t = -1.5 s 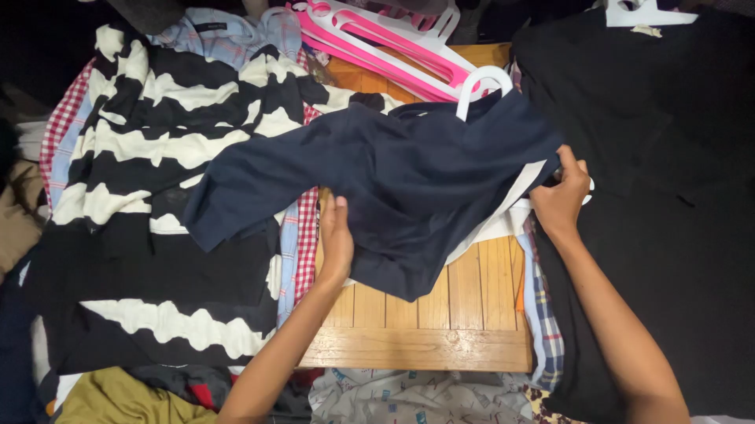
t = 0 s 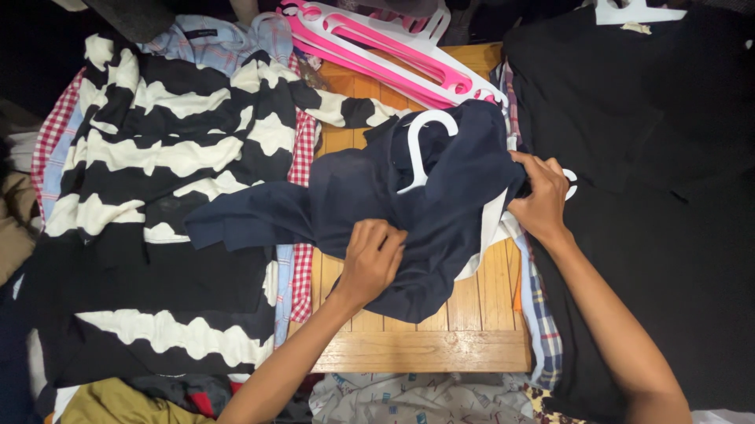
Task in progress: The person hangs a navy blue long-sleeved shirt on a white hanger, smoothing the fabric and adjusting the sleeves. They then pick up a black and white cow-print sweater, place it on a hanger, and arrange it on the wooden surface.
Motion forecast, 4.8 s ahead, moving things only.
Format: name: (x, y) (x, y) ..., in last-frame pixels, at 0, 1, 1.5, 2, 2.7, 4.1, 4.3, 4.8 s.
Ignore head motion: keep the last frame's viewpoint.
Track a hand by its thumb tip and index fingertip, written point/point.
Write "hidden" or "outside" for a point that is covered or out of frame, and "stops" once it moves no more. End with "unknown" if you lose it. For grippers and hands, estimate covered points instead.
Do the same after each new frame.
white plastic hanger: (418, 184) (439, 173) (445, 180) (439, 181) (438, 185) (400, 190) (379, 188) (365, 175)
left hand: (404, 242)/(406, 236) (345, 220)/(344, 203) (312, 198)/(317, 226) (266, 188)/(275, 215) (353, 213)/(339, 189) (346, 211)/(353, 191) (328, 206)/(333, 188) (318, 195)/(317, 178)
right hand: (496, 185)/(508, 157) (507, 167)/(519, 147) (511, 168)/(525, 146) (512, 167)/(528, 147) (521, 165)/(532, 155) (534, 161)/(534, 153) (548, 157)/(544, 150) (599, 150)/(601, 151)

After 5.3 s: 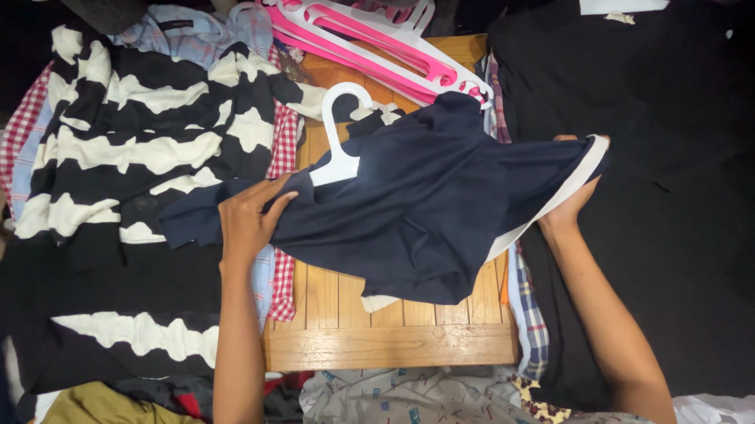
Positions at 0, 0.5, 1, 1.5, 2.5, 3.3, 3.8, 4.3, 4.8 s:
navy long-sleeved shirt with white hem: (395, 206) (397, 205) (389, 212) (380, 219) (382, 215) (383, 209) (388, 214) (399, 242) (399, 236)
white plastic hanger: (339, 168) (326, 173) (313, 175) (319, 182) (326, 179) (303, 144) (322, 146) (423, 210) (393, 181)
left hand: (294, 193)/(294, 177) (277, 196)/(278, 181) (266, 196)/(266, 183) (274, 204)/(270, 187) (281, 199)/(280, 183) (263, 182)/(256, 170) (284, 187)/(272, 175) (346, 230)/(355, 226) (330, 209)/(331, 197)
right hand: (609, 150)/(567, 147) (607, 147)/(581, 139) (591, 138)/(522, 144) (471, 190)/(485, 170) (499, 161)/(488, 163) (483, 208)/(477, 221) (477, 184)/(469, 196) (487, 174)/(474, 205) (485, 197)/(475, 226)

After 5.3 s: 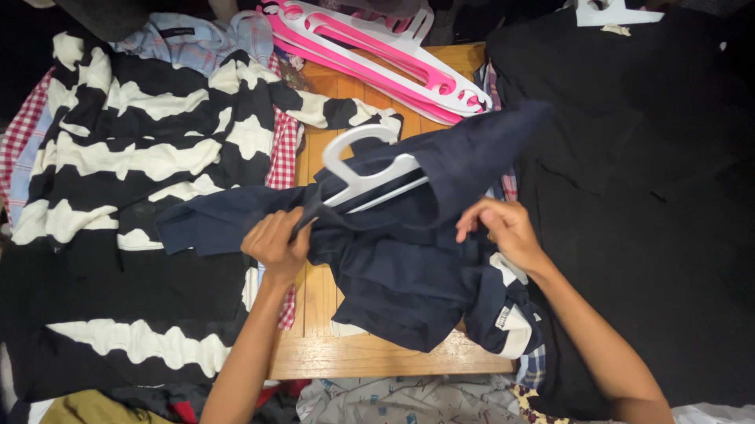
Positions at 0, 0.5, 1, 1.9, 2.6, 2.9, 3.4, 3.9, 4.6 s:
navy long-sleeved shirt with white hem: (395, 236) (405, 228) (399, 242) (415, 230) (413, 247) (410, 259) (404, 242) (405, 247) (400, 251)
white plastic hanger: (368, 185) (328, 229) (313, 212) (331, 174) (383, 206) (399, 217) (437, 190) (428, 200) (415, 217)
left hand: (310, 213)/(306, 215) (262, 215)/(265, 226) (246, 223)/(241, 222) (264, 203)/(255, 205) (306, 211)/(305, 218) (319, 224)/(325, 223) (270, 216)/(260, 198) (318, 228)/(311, 202) (349, 224)/(352, 221)
right hand: (479, 208)/(458, 228) (521, 172)/(517, 164) (494, 201)/(486, 199) (609, 182)/(597, 189) (498, 178)/(507, 140) (477, 198)/(467, 191) (509, 184)/(502, 176) (505, 184)/(497, 180) (500, 190)/(485, 187)

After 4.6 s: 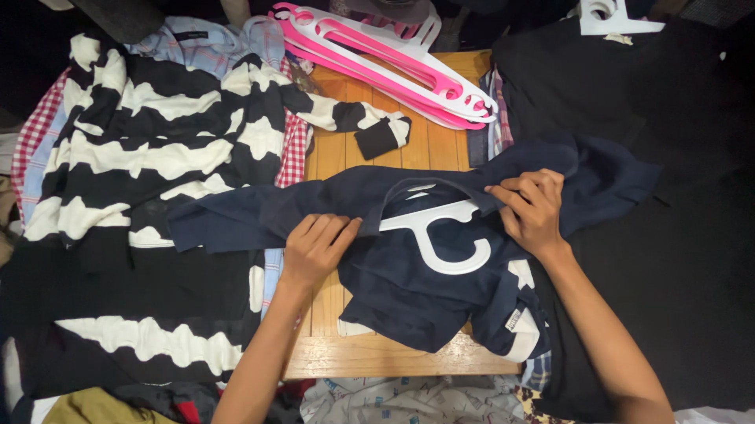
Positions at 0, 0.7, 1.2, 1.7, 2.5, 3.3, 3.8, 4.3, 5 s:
navy long-sleeved shirt with white hem: (407, 253) (419, 236) (385, 184) (371, 198) (383, 206) (377, 194) (370, 187) (372, 177) (448, 220)
white plastic hanger: (422, 219) (374, 177) (250, 121) (255, 124) (251, 126) (250, 126) (259, 132) (274, 151) (351, 274)
left hand: (357, 225)/(360, 222) (304, 209)/(302, 212) (233, 187)/(226, 192) (238, 185)/(230, 192) (231, 188)/(223, 194) (233, 188)/(225, 195) (234, 193)/(231, 197) (237, 223)/(224, 216) (271, 254)/(270, 262)
right hand: (505, 193)/(491, 191) (494, 195)/(504, 174) (487, 192)/(488, 184) (520, 246)/(527, 229) (582, 242)/(569, 217) (504, 221)/(493, 197) (464, 295)/(429, 225) (489, 241)/(492, 206) (529, 238)/(543, 197)

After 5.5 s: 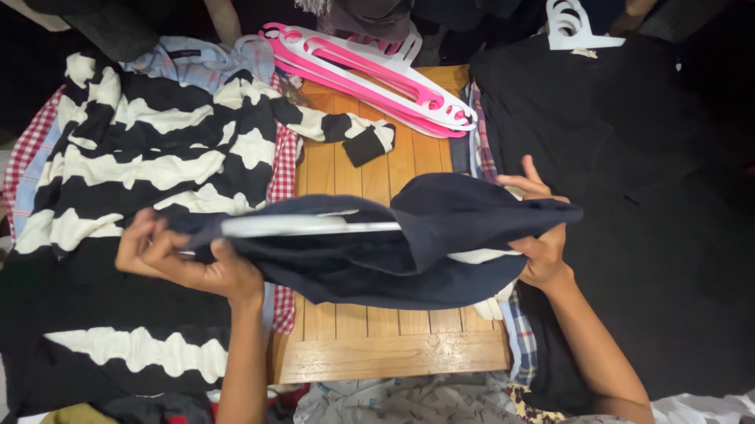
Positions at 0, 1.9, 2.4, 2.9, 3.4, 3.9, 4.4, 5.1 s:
navy long-sleeved shirt with white hem: (407, 247) (715, 174) (637, 127) (588, 123) (571, 123) (556, 130) (616, 107) (570, 162)
white plastic hanger: (309, 225) (706, 74) (652, 35) (591, 30) (569, 39) stops
left hand: (214, 243)/(199, 244) (571, 150)/(548, 105) (559, 101)/(558, 50) (528, 68)/(527, 26) (506, 80)/(503, 43) (563, 157)/(535, 144) (516, 154)/(505, 147) (568, 229)/(529, 214)

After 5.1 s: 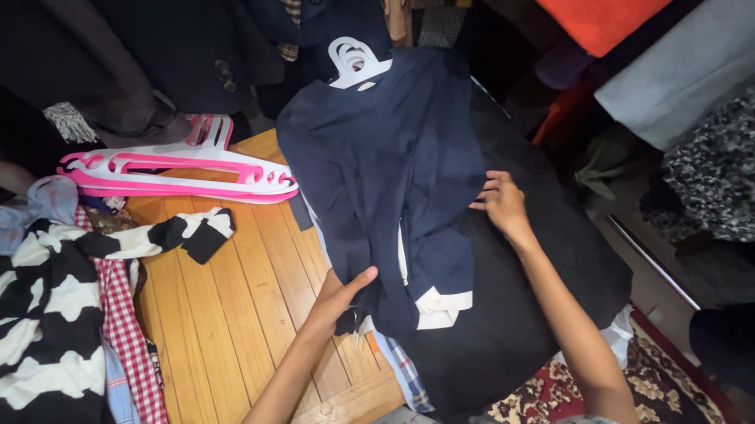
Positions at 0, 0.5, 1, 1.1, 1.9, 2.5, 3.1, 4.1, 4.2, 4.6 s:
navy long-sleeved shirt with white hem: (389, 188) (379, 182) (378, 193) (378, 193) (386, 195) (390, 197) (419, 213) (409, 216) (413, 218) (422, 219)
left hand: (383, 265)/(366, 253) (395, 269)/(375, 247) (354, 266)/(359, 258) (341, 256)/(354, 253) (378, 274)/(392, 274) (399, 256)/(412, 254) (358, 284)/(367, 291) (389, 302)/(375, 300) (390, 305)/(391, 291) (358, 288)/(368, 270)
right hand: (489, 197)/(489, 173) (390, 169)/(390, 151) (434, 151)/(459, 132) (431, 150)/(454, 145) (488, 161)/(464, 174) (472, 190)/(483, 166) (562, 183)/(565, 180) (538, 271)/(546, 203) (541, 250)/(553, 209) (650, 226)/(647, 211)

